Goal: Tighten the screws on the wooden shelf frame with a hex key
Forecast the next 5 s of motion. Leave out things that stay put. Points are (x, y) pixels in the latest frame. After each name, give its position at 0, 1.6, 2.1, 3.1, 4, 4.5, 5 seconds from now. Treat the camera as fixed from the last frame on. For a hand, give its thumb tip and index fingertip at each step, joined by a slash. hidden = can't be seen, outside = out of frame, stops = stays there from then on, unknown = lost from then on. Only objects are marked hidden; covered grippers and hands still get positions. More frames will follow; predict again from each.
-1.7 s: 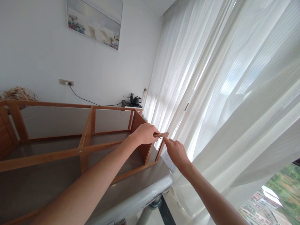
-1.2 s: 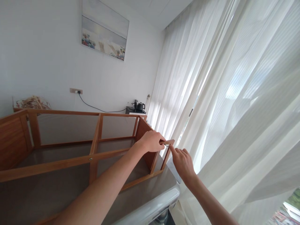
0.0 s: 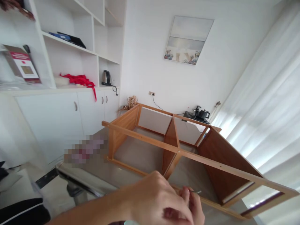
small metal hex key: (197, 192) (159, 174) (221, 216) (237, 212) (232, 217) (231, 215) (228, 210)
left hand: outside (156, 134)/(155, 126) (219, 211)/(222, 201) (228, 200)/(223, 198) (222, 204)/(226, 205) stops
right hand: (180, 191)/(177, 192) (153, 178)/(150, 186) (225, 224)/(224, 218) (240, 218)/(234, 210) (233, 215)/(230, 220) (231, 213)/(231, 221) (228, 208)/(228, 214)

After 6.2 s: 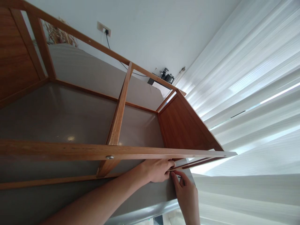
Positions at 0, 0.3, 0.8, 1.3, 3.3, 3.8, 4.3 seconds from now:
small metal hex key: (172, 171) (172, 172) (172, 172) (174, 175) (125, 208) (184, 168) (187, 152)
left hand: (170, 173)/(175, 169) (170, 172)/(174, 168) (170, 172)/(174, 167) (170, 171)/(173, 169) outside unknown
right hand: (173, 173)/(173, 175) (172, 174)/(173, 176) (172, 176)/(174, 178) (175, 177)/(175, 180) (117, 223)/(123, 206) (183, 172)/(182, 168) (185, 151)/(185, 150)

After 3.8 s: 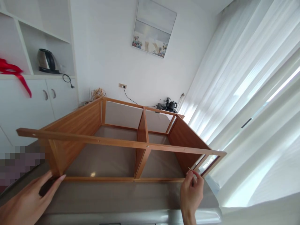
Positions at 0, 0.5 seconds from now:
small metal hex key: (191, 170) (194, 160)
right hand: (190, 171)/(192, 172) (191, 158)/(193, 159)

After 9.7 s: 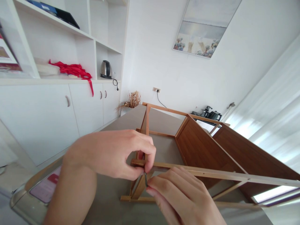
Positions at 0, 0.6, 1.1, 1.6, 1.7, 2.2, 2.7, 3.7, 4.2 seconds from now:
small metal hex key: (146, 181) (146, 180) (146, 179) (147, 178) (146, 178) (144, 179) (143, 181) (142, 185) (142, 187)
left hand: (138, 169)/(145, 174) (140, 168)/(150, 178) (140, 168)/(149, 179) (141, 166)/(151, 177) (139, 165)/(150, 172) (138, 165)/(145, 171) (138, 166)/(145, 176) (138, 167)/(147, 179) (138, 167)/(147, 179)
right hand: (156, 185)/(150, 190) (154, 185)/(150, 190) (154, 185)/(148, 190) (153, 187)/(153, 194) (152, 187)/(152, 194) (150, 188)/(151, 201) (148, 189)/(148, 200) unknown

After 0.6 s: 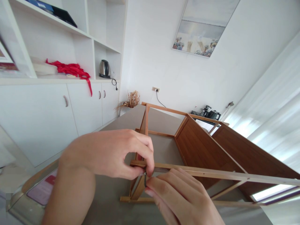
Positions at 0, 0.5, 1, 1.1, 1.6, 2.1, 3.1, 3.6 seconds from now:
small metal hex key: (145, 181) (145, 180) (145, 179) (145, 179) (143, 180) (142, 182) (141, 186) (141, 188)
left hand: (138, 169)/(149, 180) (138, 169)/(148, 180) (139, 167)/(150, 179) (138, 166)/(149, 173) (137, 166)/(144, 172) (137, 167)/(144, 177) (137, 168)/(146, 180) (137, 168)/(146, 180)
right hand: (153, 187)/(149, 192) (153, 186)/(147, 191) (152, 188)/(152, 195) (151, 189)/(151, 195) (149, 189)/(150, 202) (147, 190)/(147, 202) unknown

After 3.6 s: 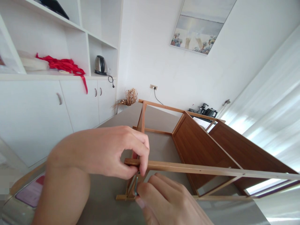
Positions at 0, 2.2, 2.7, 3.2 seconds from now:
small metal hex key: (136, 187) hidden (139, 181) (136, 189)

